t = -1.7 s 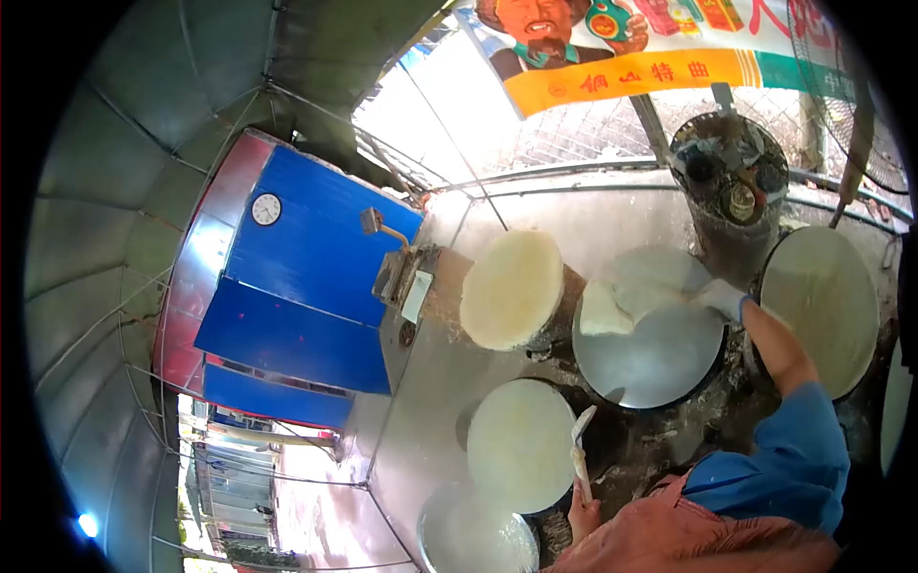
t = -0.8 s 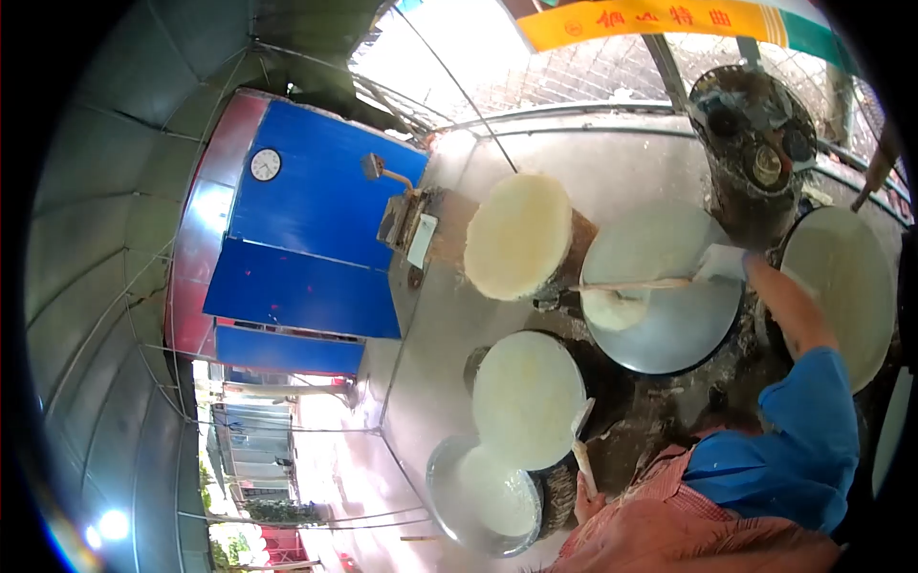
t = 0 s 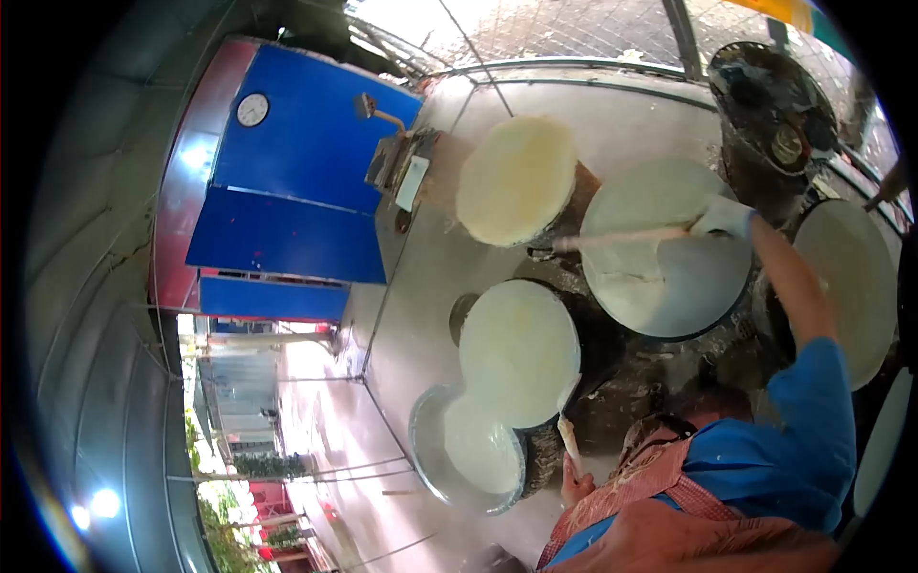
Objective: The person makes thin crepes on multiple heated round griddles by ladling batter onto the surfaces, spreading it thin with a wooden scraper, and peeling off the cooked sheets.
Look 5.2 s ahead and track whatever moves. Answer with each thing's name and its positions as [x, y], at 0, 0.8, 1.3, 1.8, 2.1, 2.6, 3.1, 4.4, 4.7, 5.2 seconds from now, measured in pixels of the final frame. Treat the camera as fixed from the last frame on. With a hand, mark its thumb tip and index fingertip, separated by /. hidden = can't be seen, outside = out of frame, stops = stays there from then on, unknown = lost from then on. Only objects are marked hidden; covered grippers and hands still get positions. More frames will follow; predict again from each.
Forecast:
metal ladle with wooden handle: [564, 421] [513, 454] [504, 458] [559, 451] [584, 441] [583, 442] [566, 435] [592, 377] [597, 418] [697, 488]
long flat wooden scraper: [628, 238] [657, 359] [702, 334] [676, 342] [728, 285] [745, 218] [680, 307] [663, 351] [703, 349] [848, 503]
left hand: [587, 473]/[566, 451] [521, 503]/[511, 477] [513, 502]/[514, 511] [543, 494]/[539, 503] [567, 481]/[561, 490] [576, 484]/[582, 477] [554, 477]/[568, 457] [581, 408]/[595, 404] [572, 456]/[593, 448] [673, 494]/[683, 502]
right hand: [701, 234]/[706, 236] [674, 420]/[685, 411] [712, 392]/[715, 382] [690, 383]/[696, 378] [737, 333]/[742, 325] [747, 274]/[748, 267] [706, 369]/[708, 361] [701, 422]/[709, 414] [721, 412]/[735, 400] [807, 548]/[812, 545]

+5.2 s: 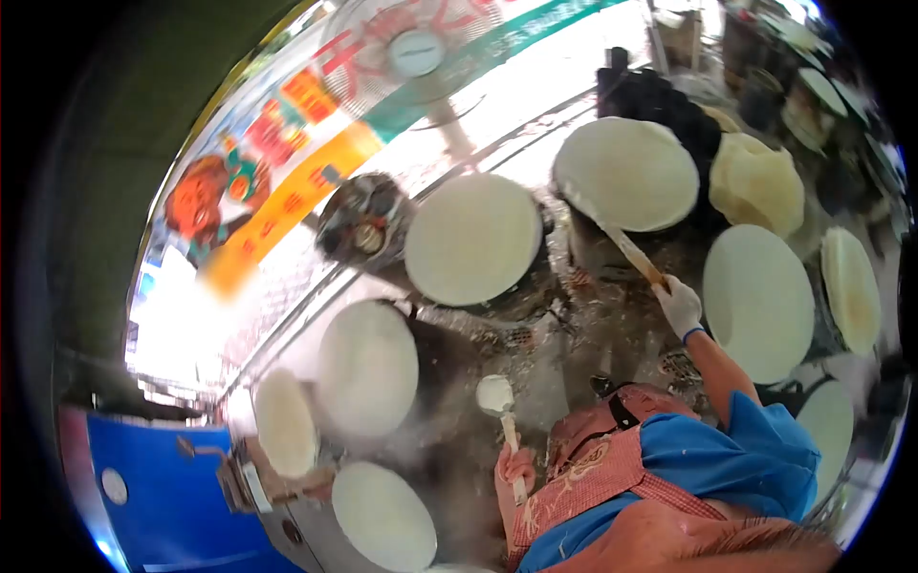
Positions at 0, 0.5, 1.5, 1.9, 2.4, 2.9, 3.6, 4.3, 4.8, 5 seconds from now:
metal ladle with wooden handle: [508, 423] [548, 361] [566, 317] [647, 323] [692, 325] [559, 383] [416, 332] [417, 314] [418, 348] [427, 374]
long flat wooden scraper: [620, 239] [644, 238] [652, 10] [898, 233] [805, 205] [647, 191] [480, 248] [463, 276] [452, 316] [458, 275]
thin round crepe: [627, 173] [627, 173] [642, 78] [843, 186] [847, 287] stops
left hand: [505, 446]/[515, 438] [536, 390]/[544, 393] [557, 343]/[550, 357] [650, 303]/[651, 316] [690, 324]/[699, 330] [554, 408]/[561, 419] [428, 350]/[435, 366] [431, 316]/[433, 323] [425, 367]/[432, 377] [432, 402]/[436, 389]
right hand: [658, 286]/[665, 279] [685, 277]/[692, 268] [684, 42]/[687, 44] [880, 233]/[877, 230] [848, 346]/[849, 351] [660, 230]/[660, 232] [531, 270]/[530, 258] [513, 284]/[516, 279] [522, 325]/[518, 319] [515, 302]/[516, 294]

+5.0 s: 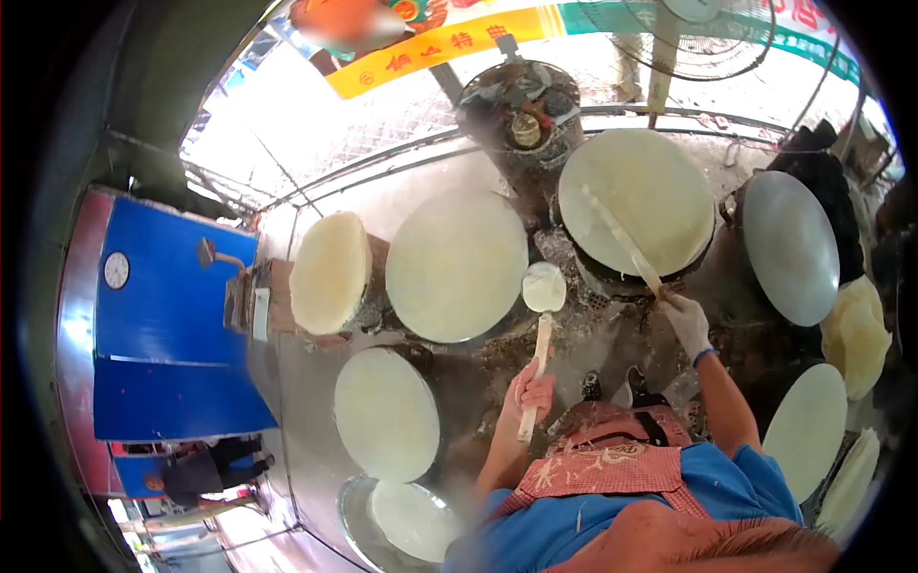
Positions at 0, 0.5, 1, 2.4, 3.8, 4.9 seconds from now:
metal ladle with wooden handle: [544, 331] [514, 493] [427, 571] outside [818, 221] [741, 232]
long flat wooden scraper: [625, 241] [560, 337] [413, 540] outside [850, 326] [842, 283]
left hand: [532, 363]/[545, 353] [517, 505]/[527, 523] outside outside [798, 241]/[810, 222] [731, 248]/[744, 226]
right hand: [666, 309]/[669, 299] [623, 356]/[616, 339] [428, 525]/[428, 514] outside [835, 376]/[838, 371] [821, 316]/[817, 318]

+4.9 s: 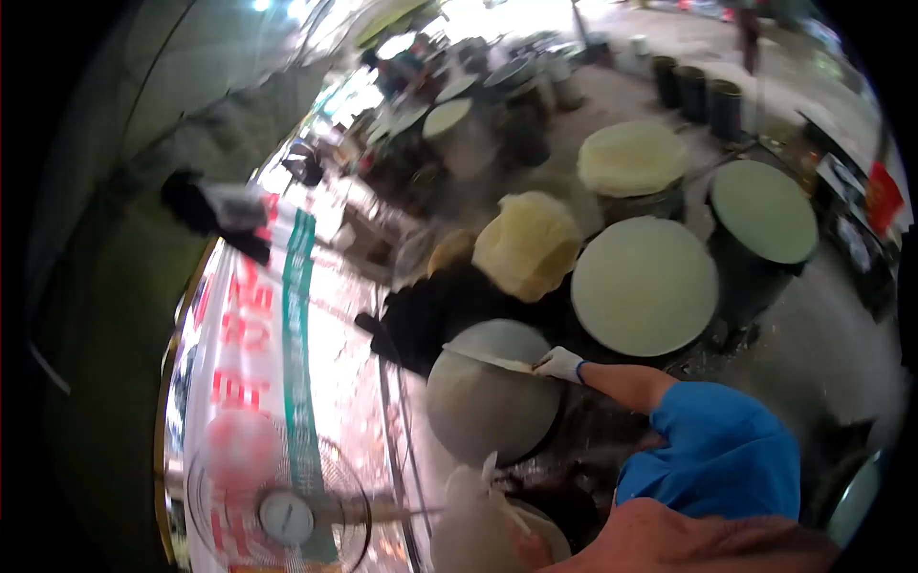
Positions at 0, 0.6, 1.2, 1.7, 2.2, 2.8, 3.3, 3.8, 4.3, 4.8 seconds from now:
metal ladle with wooden handle: [495, 494] [519, 520] [533, 530] [545, 540] [559, 550] [554, 568] outside outside [572, 543] [569, 527]
long flat wooden scraper: [492, 360] [484, 366] [472, 397] [493, 409] [501, 409] [576, 356] [558, 416] [545, 378] [537, 419] [568, 366]
left hand: [512, 501]/[488, 492] [572, 530]/[541, 533] [583, 532]/[556, 543] [592, 537]/[564, 550] [602, 543]/[575, 558] [607, 571]/outside outside outside outside/[604, 557] [603, 555]/[608, 563]
right hand: [532, 378]/[534, 375] [522, 347]/[521, 349] [512, 358]/[514, 359] [524, 362]/[523, 363] [523, 351]/[524, 351] [614, 303]/[615, 305] [608, 421]/[608, 415] [581, 391]/[582, 385] [581, 403]/[585, 399] [599, 382]/[596, 378]

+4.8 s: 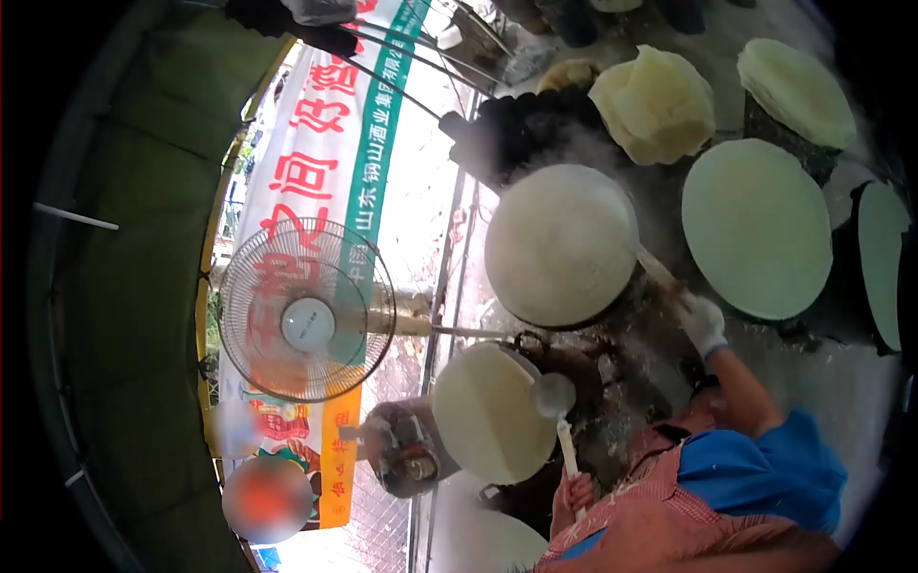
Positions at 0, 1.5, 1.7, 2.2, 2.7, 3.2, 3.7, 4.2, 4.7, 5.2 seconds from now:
metal ladle with wooden handle: [564, 430] [518, 342] [525, 315] [550, 366] [557, 289] [561, 187] [572, 322] [611, 524] [648, 560] [643, 565]
long flat wooden scraper: [648, 262] [591, 244] [640, 248] [606, 289] [639, 184] [622, 190] [631, 167] [538, 439] [540, 476] [399, 519]
thin round crepe: [493, 413] [493, 413] [493, 413] [493, 413] [493, 413] [493, 413] [493, 413] [493, 413] [476, 432] [409, 467]
left hand: [573, 477]/[572, 486] [533, 367]/[530, 385] [550, 327]/[540, 326] [548, 392]/[561, 377] [554, 295]/[567, 292] [568, 193]/[570, 204] [569, 361]/[582, 373] [634, 544]/[640, 539] [673, 567]/[670, 553] [669, 567]/[662, 555]
right hand: [670, 298]/[669, 291] [652, 260]/[658, 256] [665, 271]/[672, 270] [652, 323]/[652, 312] [705, 230]/[703, 218] [681, 229]/[680, 223] [681, 220]/[678, 205] [561, 377]/[539, 379] [503, 414]/[501, 413] [366, 456]/[361, 461]

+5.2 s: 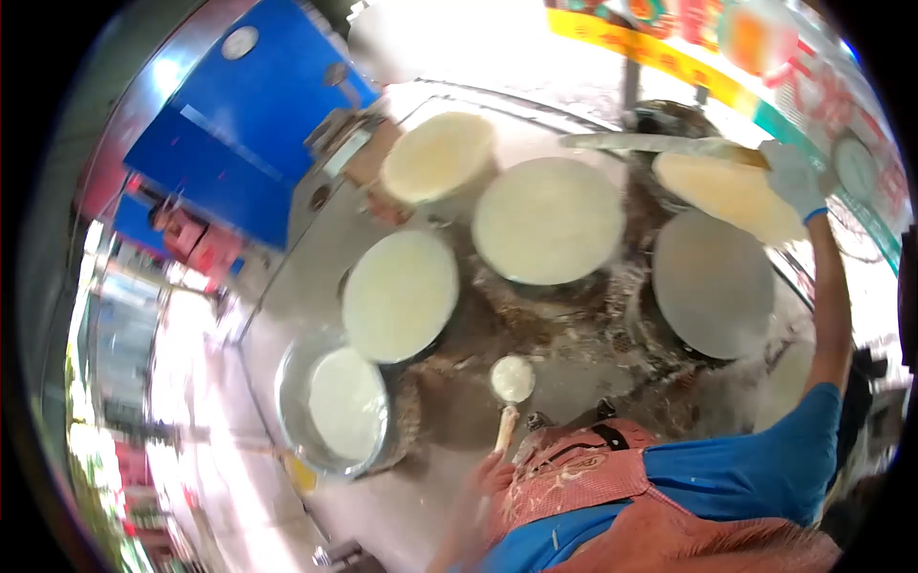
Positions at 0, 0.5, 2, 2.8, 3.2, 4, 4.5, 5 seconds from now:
metal ladle with wooden handle: [508, 420] [424, 447] [340, 443] [234, 438] [174, 444] [530, 395] [719, 271] [721, 186]
long flat wooden scraper: [667, 146] [438, 102] [333, 403] [290, 404] [204, 391] [601, 442] [760, 341] [760, 315]
thin round crepe: [729, 195] [504, 157] [340, 210] [340, 210] hidden hidden hidden hidden
left hand: [496, 453]/[510, 442] [428, 474]/[431, 483] [350, 455]/[352, 450] [240, 448]/[245, 461] [196, 465]/[201, 470] [511, 396]/[522, 402] [706, 292]/[712, 266] [693, 234]/[703, 201]
right hand: [771, 166]/[766, 154] [487, 86]/[492, 84] [342, 373]/[347, 368] [311, 408]/[313, 396] [256, 403]/[255, 394] [623, 509]/[633, 505] [739, 412]/[748, 406] [739, 349]/[739, 346]

